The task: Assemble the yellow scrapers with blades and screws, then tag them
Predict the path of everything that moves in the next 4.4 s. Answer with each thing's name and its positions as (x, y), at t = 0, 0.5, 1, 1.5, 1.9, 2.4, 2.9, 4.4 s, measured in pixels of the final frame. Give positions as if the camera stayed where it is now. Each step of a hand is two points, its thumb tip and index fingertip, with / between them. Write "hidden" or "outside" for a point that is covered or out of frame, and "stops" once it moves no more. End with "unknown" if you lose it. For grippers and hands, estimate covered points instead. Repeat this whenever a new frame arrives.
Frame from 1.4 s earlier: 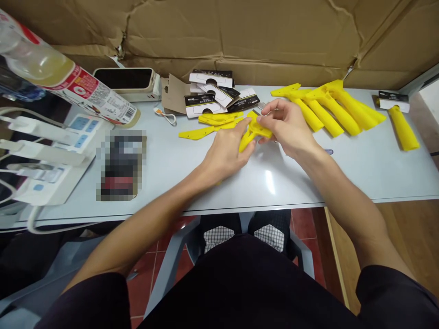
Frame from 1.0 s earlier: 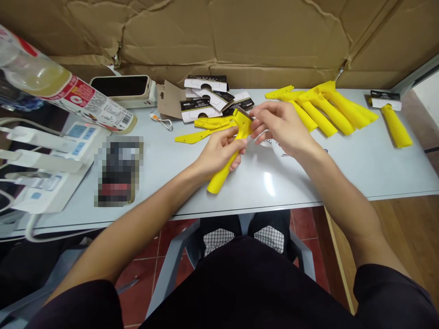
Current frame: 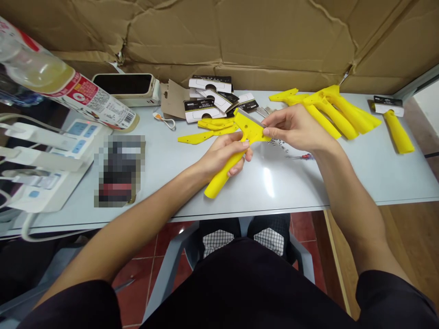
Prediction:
yellow scraper handle: (233, 160) (234, 160) (233, 158) (244, 145) (247, 147) (245, 149) (246, 149) (237, 163)
metal scraper blade: (252, 120) (253, 121) (249, 117) (264, 127) (264, 133) (264, 133) (263, 133) (257, 129)
left hand: (255, 144)/(249, 143) (256, 140)/(252, 144) (254, 138)/(247, 142) (246, 148)/(249, 131) (246, 153)/(249, 131) (245, 154)/(250, 129) (246, 152)/(251, 132) (249, 145)/(252, 139)
right hand: (258, 135)/(261, 131) (261, 138)/(261, 132) (256, 132)/(256, 122) (269, 101)/(269, 122) (249, 143)/(259, 140) (248, 149)/(266, 140) (245, 146)/(263, 140) (251, 141)/(256, 136)

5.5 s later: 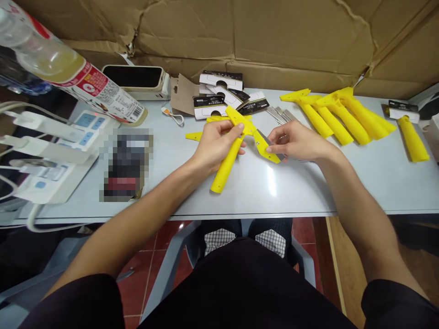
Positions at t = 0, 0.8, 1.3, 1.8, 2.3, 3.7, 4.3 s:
yellow scraper handle: (232, 154) (239, 161) (242, 167) (241, 168) (236, 172) (227, 154) (231, 154)
yellow clamp plate: (265, 149) (265, 161) (265, 161) (265, 161) (265, 161) (266, 157) (271, 154)
metal scraper blade: (270, 143) (280, 123) (263, 133) (262, 132) (258, 138) (241, 118) (243, 120)
left hand: (248, 124)/(246, 130) (265, 134)/(258, 137) (270, 142)/(263, 143) (270, 142)/(261, 146) (261, 139)/(253, 150) (241, 117)/(234, 126) (241, 118)/(238, 126)
right hand: (264, 154)/(270, 150) (274, 120)/(276, 126) (260, 130)/(260, 133) (258, 131)/(260, 135) (250, 140)/(253, 142) (272, 163)/(268, 155) (275, 161)/(270, 154)

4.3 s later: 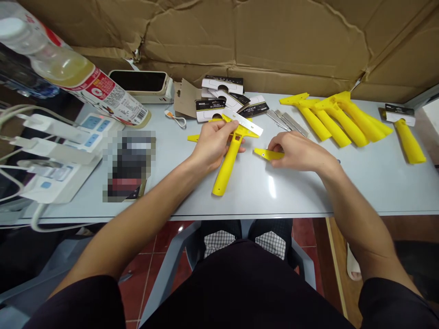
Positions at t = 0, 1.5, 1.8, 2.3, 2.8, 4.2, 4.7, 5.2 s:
yellow scraper handle: (231, 155) (253, 169) (253, 169) (250, 170) (242, 168) (239, 167) stops
yellow clamp plate: (270, 155) (266, 143) (268, 142) (266, 143) (260, 141) stops
metal scraper blade: (244, 122) (261, 133) (264, 132) (265, 134) (262, 136) (262, 134) (263, 138) (263, 139)
left hand: (242, 120)/(239, 129) (264, 148)/(267, 143) (263, 148)/(268, 143) (268, 150)/(267, 147) (267, 145)/(262, 146) (264, 142)/(259, 146) (260, 144)/(259, 148) (258, 144)/(258, 151)
right hand: (275, 162)/(269, 156) (266, 139)/(264, 132) (269, 135)/(265, 135) (261, 141)/(266, 137) (260, 140)/(260, 139) (258, 140)/(261, 141) (255, 145)/(260, 152) (253, 145)/(259, 152)

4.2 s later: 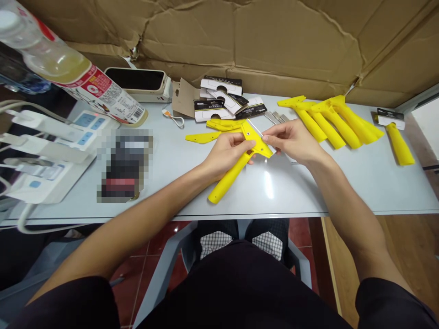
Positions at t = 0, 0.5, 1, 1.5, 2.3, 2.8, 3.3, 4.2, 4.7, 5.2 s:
yellow scraper handle: (237, 167) (235, 169) (236, 169) (236, 168) (246, 150) (233, 156) (234, 159) (234, 160) (236, 161) (239, 163)
metal scraper blade: (261, 135) (261, 139) (261, 140) (261, 138) (257, 124) (254, 114) (256, 118) (257, 119) (259, 121) (261, 125)
left hand: (262, 143)/(257, 147) (258, 145)/(258, 148) (257, 144)/(257, 152) (256, 142)/(255, 146) (254, 151)/(256, 134) (257, 132)/(245, 141) (255, 130)/(245, 149) (252, 134)/(245, 152) (253, 138)/(247, 154) (255, 142)/(249, 160)
right hand: (256, 141)/(260, 142) (253, 145)/(259, 152) (252, 146)/(257, 152) (253, 146)/(258, 144) (254, 136)/(263, 138) (291, 130)/(286, 128) unknown

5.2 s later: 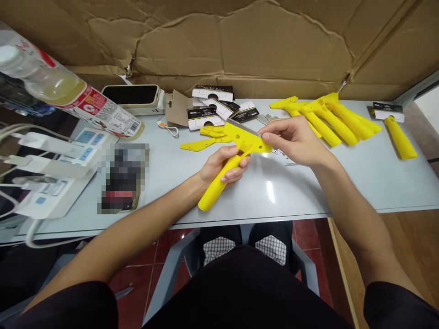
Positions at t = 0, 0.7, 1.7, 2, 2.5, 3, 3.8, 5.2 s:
small screw: hidden hidden hidden hidden (259, 151) (261, 149) (259, 150) (254, 141)
left hand: (242, 147)/(240, 165) (237, 145)/(235, 164) (237, 133)/(232, 156) (236, 131)/(233, 154) (242, 143)/(239, 162) (248, 150)/(244, 162) (249, 151)/(244, 162) (242, 142)/(238, 159)
right hand: (255, 138)/(254, 142) (294, 144)/(286, 145) (287, 151)/(284, 152) (285, 151)/(284, 148) (261, 153)/(270, 154) (259, 151)/(269, 146) (264, 148)/(267, 145) (303, 160)/(304, 157)

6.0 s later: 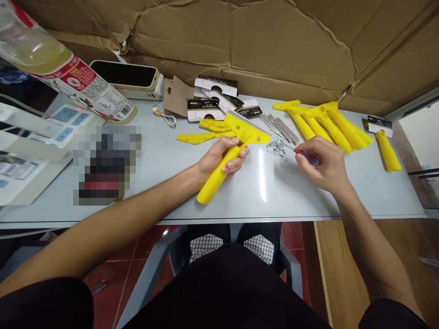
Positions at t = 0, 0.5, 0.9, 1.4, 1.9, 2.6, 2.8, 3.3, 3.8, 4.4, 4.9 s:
clear screwdriver with red collar: (302, 154) (291, 151) (291, 151) (284, 152) (283, 141) (283, 138) (282, 139) (284, 141) (283, 140) (285, 138) (287, 135)
left hand: (245, 138)/(239, 155) (247, 140)/(242, 157) (249, 142)/(244, 154) (248, 136)/(242, 148) (245, 130)/(239, 146) (242, 122)/(237, 139) (243, 122)/(238, 139) (245, 125)/(238, 140) (244, 125)/(239, 140) (243, 124)/(237, 139) (246, 127)/(239, 145)
right hand: (297, 157)/(296, 158) (289, 154)/(286, 154) (292, 152)/(289, 155) (286, 150)/(284, 159) (292, 141)/(292, 146) (294, 145)/(290, 133) (291, 144)/(296, 134) (293, 147)/(295, 133) (289, 149)/(294, 133) (293, 145)/(293, 134) (293, 138)/(301, 131)

